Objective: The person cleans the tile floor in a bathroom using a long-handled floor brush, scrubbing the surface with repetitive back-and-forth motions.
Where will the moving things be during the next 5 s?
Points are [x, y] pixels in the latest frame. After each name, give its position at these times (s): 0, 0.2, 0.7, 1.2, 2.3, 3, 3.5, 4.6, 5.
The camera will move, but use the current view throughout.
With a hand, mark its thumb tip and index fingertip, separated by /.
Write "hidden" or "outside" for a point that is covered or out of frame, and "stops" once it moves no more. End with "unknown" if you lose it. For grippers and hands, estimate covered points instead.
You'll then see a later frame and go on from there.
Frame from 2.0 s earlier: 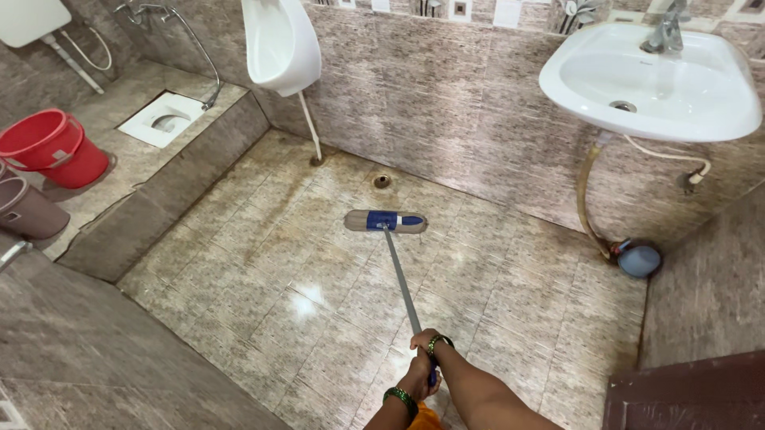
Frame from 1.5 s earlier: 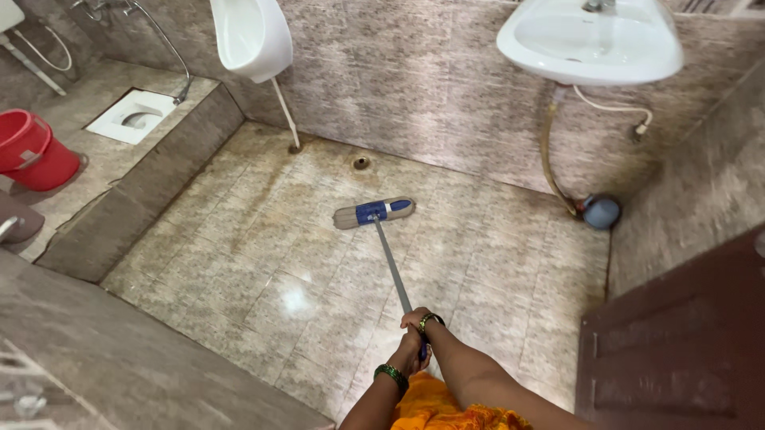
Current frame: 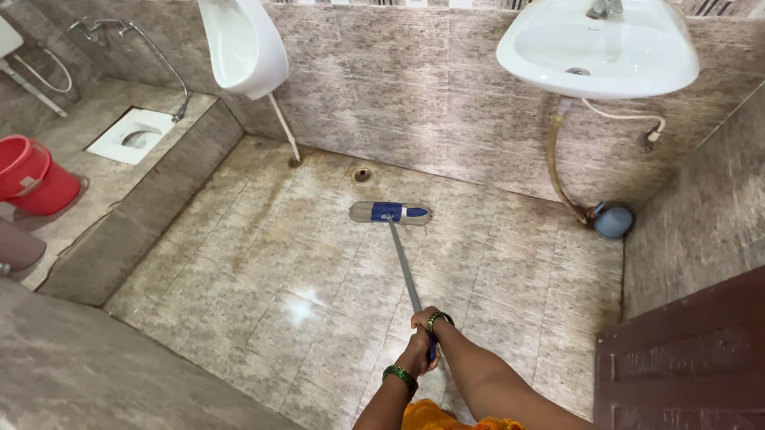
blue and grey long-handled mop: [392, 225] [392, 217] [398, 265] [405, 318] [407, 191] [409, 239] [426, 288] [446, 197] [452, 205]
left hand: [419, 317]/[435, 339] [420, 317]/[437, 341] [422, 363]/[439, 391] outside [428, 284]/[445, 300] [425, 349]/[439, 373] [431, 406]/outside [455, 294]/[471, 314] [455, 317]/[469, 339]
right hand: [408, 325]/[416, 327] [409, 324]/[415, 326] [406, 368]/[411, 368] outside [419, 285]/[429, 287] [412, 347]/[419, 352] [416, 406]/[424, 408] [447, 295]/[454, 300] [444, 312]/[449, 316]

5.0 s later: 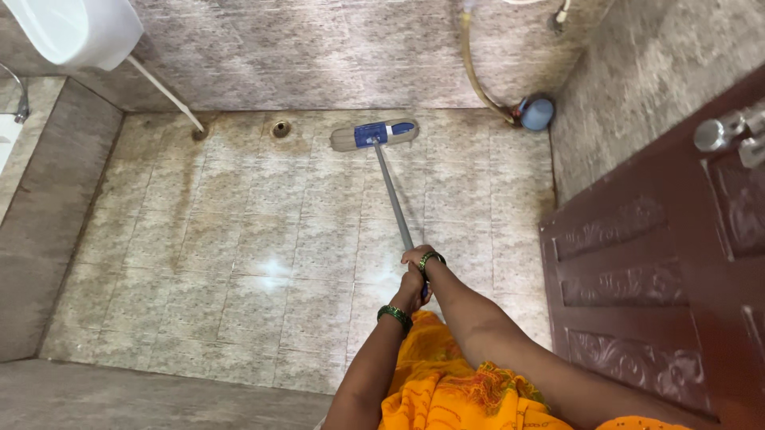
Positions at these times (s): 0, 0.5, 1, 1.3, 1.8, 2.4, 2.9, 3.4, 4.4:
blue and grey long-handled mop: [378, 148] [398, 223] [404, 235] [404, 220] [425, 165] [431, 171] [450, 222] [450, 223] [464, 150]
left hand: [409, 260]/[427, 276] [421, 342]/[438, 364] [423, 351]/[440, 374] [422, 338]/[440, 359] [453, 269]/[467, 290] [456, 273]/[469, 295] [461, 344]/[474, 370] [461, 339]/[475, 362] [476, 276]/[494, 299]
right hand: [398, 259]/[404, 260] [410, 345]/[416, 341] [414, 357]/[418, 355] [414, 340]/[419, 340] [440, 273]/[446, 274] [440, 277]/[445, 278] [444, 339]/[450, 337] [447, 334]/[455, 333] [464, 275]/[469, 275]

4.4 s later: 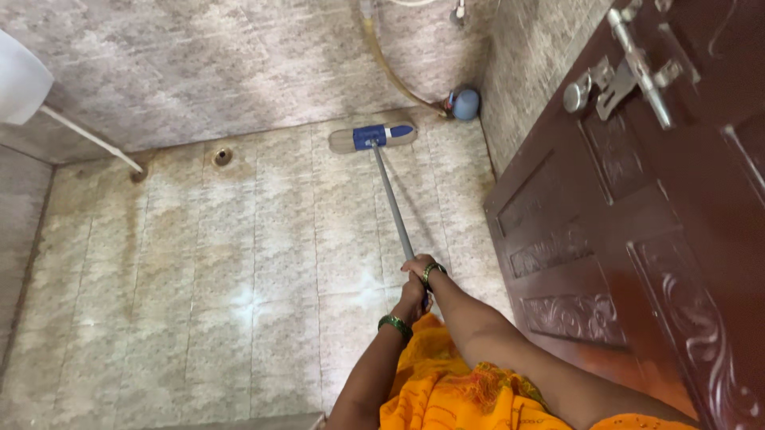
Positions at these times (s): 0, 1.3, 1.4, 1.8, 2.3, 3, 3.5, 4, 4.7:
blue and grey long-handled mop: [377, 150] [387, 180] [384, 168] [379, 142] [384, 198] [377, 229] [361, 163] [362, 150] [349, 262]
left hand: [410, 266]/[430, 284] [419, 293]/[438, 315] [420, 276]/[437, 296] [406, 254]/[415, 258] [410, 310]/[423, 310] [421, 334]/[435, 327] [406, 265]/[420, 271] [396, 263]/[411, 273] [399, 375]/[413, 386]
right hand: [399, 267]/[405, 267] [406, 297]/[414, 295] [406, 279]/[413, 279] [395, 252]/[403, 238] [405, 309]/[412, 288] [406, 331]/[421, 309] [392, 262]/[405, 242] [386, 265]/[400, 241] [386, 377]/[403, 339]

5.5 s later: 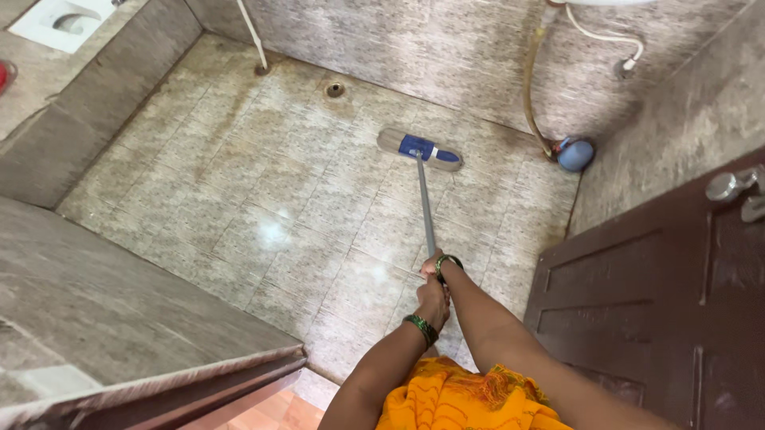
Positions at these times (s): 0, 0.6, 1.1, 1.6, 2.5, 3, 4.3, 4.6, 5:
blue and grey long-handled mop: [420, 161] [413, 140] [390, 220] [369, 257] [354, 142] [345, 178] [320, 198] [310, 167] [307, 165]
left hand: [429, 271]/[441, 287] [418, 254]/[428, 267] [403, 335]/[416, 350] [393, 363]/[410, 378] [383, 240]/[397, 251] [383, 288]/[400, 298] [375, 293]/[389, 299] [363, 260]/[378, 266] [358, 267]/[372, 273]
right hand: [416, 272]/[438, 253] [407, 256]/[424, 241] [392, 337]/[405, 320] [383, 365]/[393, 353] [378, 248]/[383, 246] [375, 292]/[386, 271] [362, 301]/[368, 259] [348, 261]/[355, 227] [347, 267]/[351, 230]

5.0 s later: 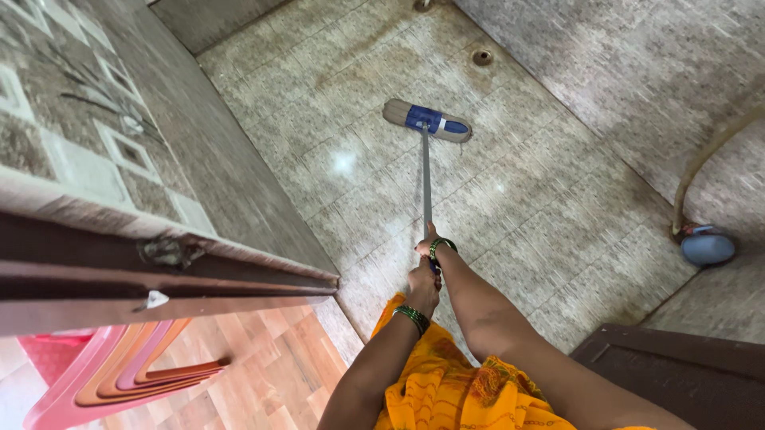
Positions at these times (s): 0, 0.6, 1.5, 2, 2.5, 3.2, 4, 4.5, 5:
blue and grey long-handled mop: [426, 133] [391, 217] [381, 199] [381, 131] [373, 141] [351, 234] [347, 158] [343, 139] [341, 194]
left hand: [423, 254]/[433, 267] [405, 339]/[420, 352] [417, 318]/[435, 319] [410, 229]/[422, 238] [405, 253]/[417, 265] [397, 340]/[417, 345] [403, 263]/[422, 269] [395, 254]/[413, 258] [399, 302]/[415, 302]
right hand: [411, 247]/[431, 214] [396, 330]/[413, 290] [411, 320]/[418, 275] [401, 238]/[405, 200] [396, 258]/[404, 218] [399, 334]/[401, 291] [396, 265]/[396, 226] [391, 254]/[388, 217] [394, 303]/[391, 263]

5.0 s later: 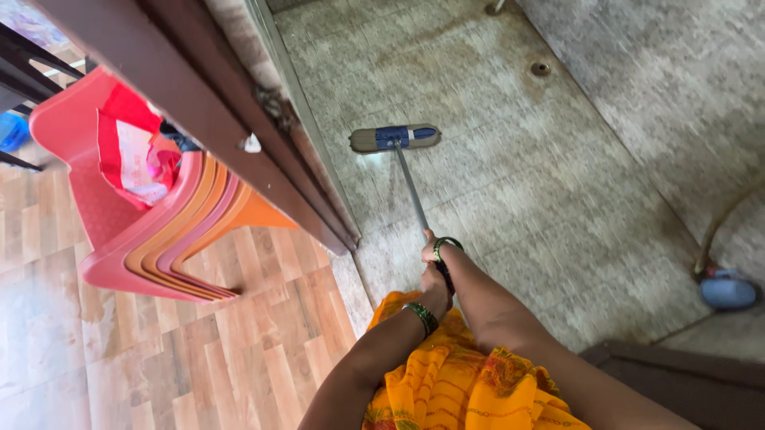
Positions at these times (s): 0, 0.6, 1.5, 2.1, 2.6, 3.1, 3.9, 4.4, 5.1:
blue and grey long-handled mop: [398, 149] [402, 153] [398, 66] [379, 24] [397, 12] [418, 55] [443, 125] [418, 73] [438, 52]
left hand: [428, 260]/[443, 264] [437, 262]/[452, 269] [433, 167]/[447, 172] [432, 115]/[449, 120] [448, 85]/[466, 90] [469, 124]/[489, 126] [509, 198]/[522, 198] [490, 158]/[505, 158] [491, 121]/[511, 125]
right hand: [423, 261]/[427, 227] [431, 262]/[434, 228] [426, 171]/[428, 140] [421, 130]/[420, 101] [441, 116]/[434, 88] [453, 149]/[442, 121] [490, 205]/[474, 175] [480, 164]/[463, 135] [483, 136]/[466, 112]

